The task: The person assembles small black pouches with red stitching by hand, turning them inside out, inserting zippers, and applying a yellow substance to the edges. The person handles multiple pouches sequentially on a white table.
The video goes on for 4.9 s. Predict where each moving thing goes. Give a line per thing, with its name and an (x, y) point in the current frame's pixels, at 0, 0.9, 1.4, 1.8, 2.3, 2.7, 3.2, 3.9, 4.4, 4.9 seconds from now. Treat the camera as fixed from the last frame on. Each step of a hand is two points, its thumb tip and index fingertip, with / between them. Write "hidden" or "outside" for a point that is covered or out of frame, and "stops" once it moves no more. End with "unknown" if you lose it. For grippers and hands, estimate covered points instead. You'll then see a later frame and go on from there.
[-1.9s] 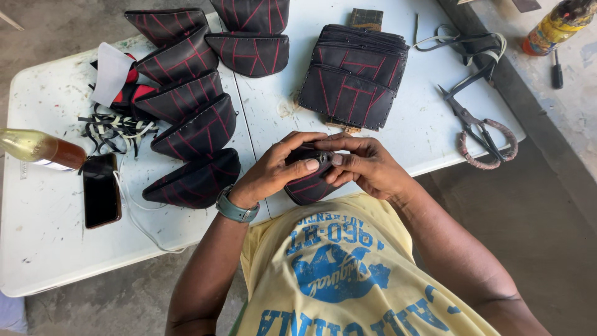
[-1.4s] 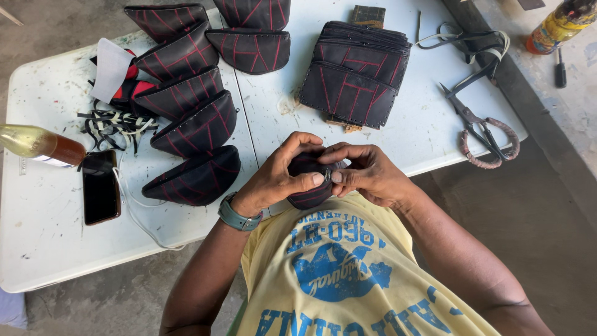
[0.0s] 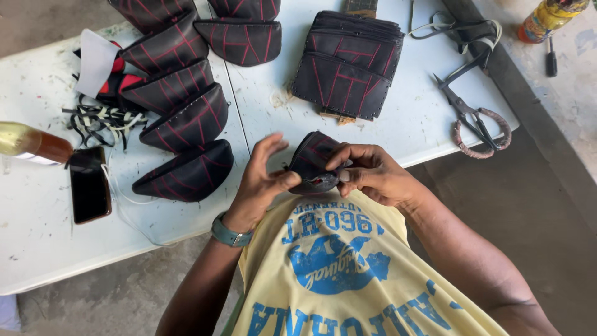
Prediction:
black pouch with red stitching: (315, 163) (327, 159) (340, 164) (342, 159) (344, 161) (341, 159) (342, 164) (315, 148) (324, 143) (330, 152)
left hand: (291, 178)/(285, 143) (331, 157)/(322, 134) (334, 176)/(335, 124) (343, 189)/(337, 121) (347, 192)/(346, 124) (344, 185)/(344, 126) (344, 187)/(347, 127) (316, 160)/(318, 154) (321, 162)/(330, 148) (319, 162)/(332, 152)
right hand: (343, 177)/(334, 168) (353, 183)/(344, 124) (359, 186)/(357, 126) (361, 191)/(358, 122) (360, 199)/(354, 124) (361, 182)/(356, 125) (359, 190)/(354, 129) (342, 163)/(346, 122) (359, 150)/(355, 127) (349, 166)/(346, 134)

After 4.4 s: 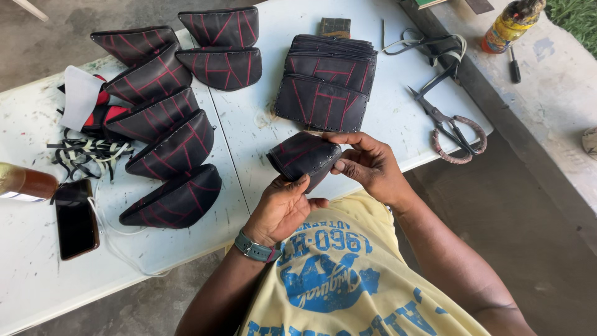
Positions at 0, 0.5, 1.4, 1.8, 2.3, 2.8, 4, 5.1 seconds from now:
black pouch with red stitching: (304, 159) (310, 167) (314, 149) (304, 134) (266, 125) stops
glue jar with yellow label: (506, 32) (506, 32) (506, 32) (506, 32) (512, 25) (398, 155) (384, 142) (387, 138)
glue-crusted jar lid: (525, 9) (525, 9) (525, 9) (525, 9) (531, 4) (415, 148) (397, 104) (397, 104)
left hand: (303, 177)/(311, 162) (301, 177)/(313, 166) (303, 186)/(282, 144) (295, 166)/(284, 146) (297, 157)/(285, 133) (416, 198)/(400, 143) (320, 176)/(313, 130) (400, 158)/(384, 119)
right hand: (339, 163)/(334, 140) (330, 180)/(325, 149) (332, 172)/(336, 162) (398, 117)/(423, 69) (503, 28)/outside (390, 178)/(410, 143) (407, 159)/(405, 125) (529, 109)/(511, 118)

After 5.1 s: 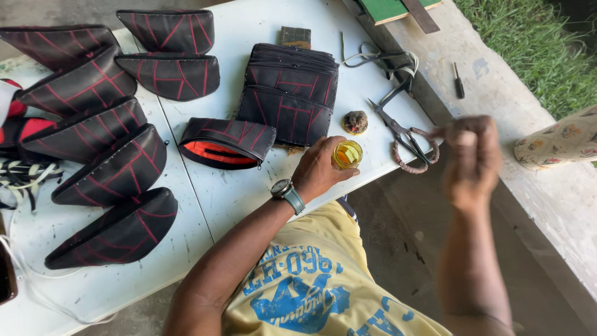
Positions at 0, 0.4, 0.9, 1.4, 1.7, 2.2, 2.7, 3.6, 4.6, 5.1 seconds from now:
black pouch with red stitching: (227, 143) (227, 143) (225, 145) (271, 163) (273, 161) (276, 166) (271, 166) (259, 166) (268, 170) (269, 172)
left hand: (359, 175)/(342, 137) (296, 190)/(286, 142) (253, 166)/(244, 136) (272, 177)/(255, 149) (279, 177)/(260, 145) (285, 181)/(260, 148) (275, 175)/(258, 152) (262, 175)/(266, 154) (260, 179)/(270, 158) (264, 180)/(270, 164)
right hand: (468, 134)/(453, 140) (391, 233)/(392, 230) (390, 225)/(391, 212) (409, 230)/(386, 193) (384, 200)/(383, 159) (338, 187)/(344, 156) (348, 186)/(346, 157) (364, 205)/(352, 167) (323, 205)/(296, 178) (340, 177)/(315, 152)

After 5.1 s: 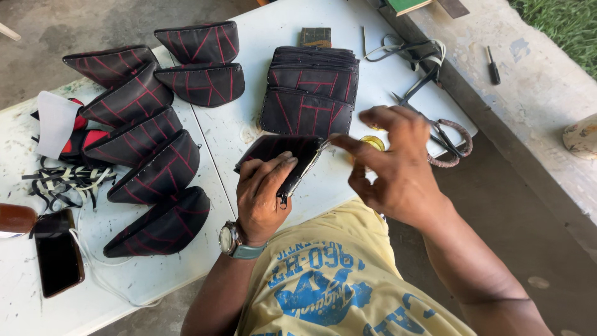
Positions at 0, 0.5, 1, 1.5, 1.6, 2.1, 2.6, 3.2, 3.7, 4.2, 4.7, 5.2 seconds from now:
black pouch with red stitching: (284, 161) (284, 160) (283, 162) (296, 156) (294, 157) (288, 158) (282, 162) (289, 162) (290, 163) (288, 164) (290, 163) (284, 163)
right hand: (359, 168)/(332, 144) (337, 198)/(309, 177) (355, 174)/(327, 149) (334, 209)/(304, 181) (336, 209)/(306, 188) (342, 193)/(314, 168) (356, 179)/(329, 143) (347, 191)/(316, 163) (343, 199)/(319, 178) (342, 204)/(317, 183) (361, 176)/(338, 153) (337, 206)/(313, 185)

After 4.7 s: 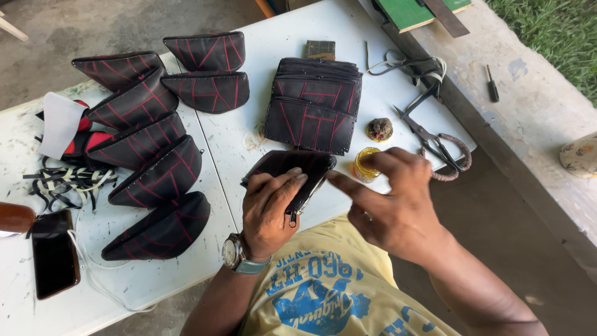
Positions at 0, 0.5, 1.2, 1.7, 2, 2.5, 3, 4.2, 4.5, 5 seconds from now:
black pouch with red stitching: (293, 175) (287, 176) (286, 178) (286, 177) (283, 182) (282, 181) (247, 187) stops
glue-crusted jar lid: (379, 130) (379, 130) (379, 130) (379, 130) (379, 130) (379, 130) (379, 130) (380, 160) (379, 160) (370, 158)
left hand: (287, 196)/(297, 172) (284, 195)/(294, 169) (281, 199)/(294, 175) (282, 201)/(293, 175) (280, 199)/(291, 173) (279, 202)/(291, 177) (254, 205)/(268, 184) (382, 187)/(371, 147) (382, 180)/(369, 157) (375, 180)/(365, 152)
right hand: (364, 190)/(341, 167) (339, 219)/(315, 198) (355, 196)/(335, 172) (350, 203)/(330, 181) (334, 224)/(311, 204) (343, 212)/(321, 187) (409, 152)/(399, 124) (381, 176)/(366, 150) (379, 180)/(372, 152) (366, 191)/(382, 115)

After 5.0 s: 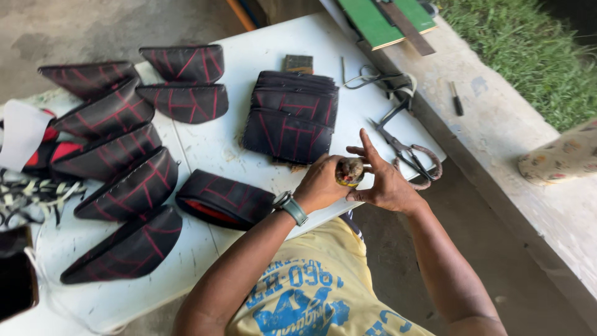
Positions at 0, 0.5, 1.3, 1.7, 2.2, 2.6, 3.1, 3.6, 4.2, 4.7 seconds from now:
black pouch with red stitching: (225, 200) (229, 199) (263, 149) (289, 146) (296, 53) (284, 13) (279, 38) outside (269, 16) (269, 16)
glue jar with yellow label: (347, 177) (383, 112) (378, 93) stops
glue-crusted jar lid: (350, 169) (394, 98) (386, 80) stops
left hand: (355, 190)/(345, 163) (235, 203)/(240, 184) (227, 157)/(243, 123) (276, 150)/(276, 132) (279, 91)/(268, 66) (271, 115)/(256, 96) (265, 126)/(253, 113) (262, 123)/(239, 106) (294, 168)/(271, 137) (301, 188)/(280, 143)
right hand: (346, 201)/(362, 128) (368, 126)/(416, 74) (385, 115)/(436, 65) (312, 184)/(316, 105) (324, 80)/(330, 3) (317, 27)/outside (306, 38)/(288, 9) (301, 7)/(301, 2) (322, 70)/(325, 59) (318, 92)/(315, 84)

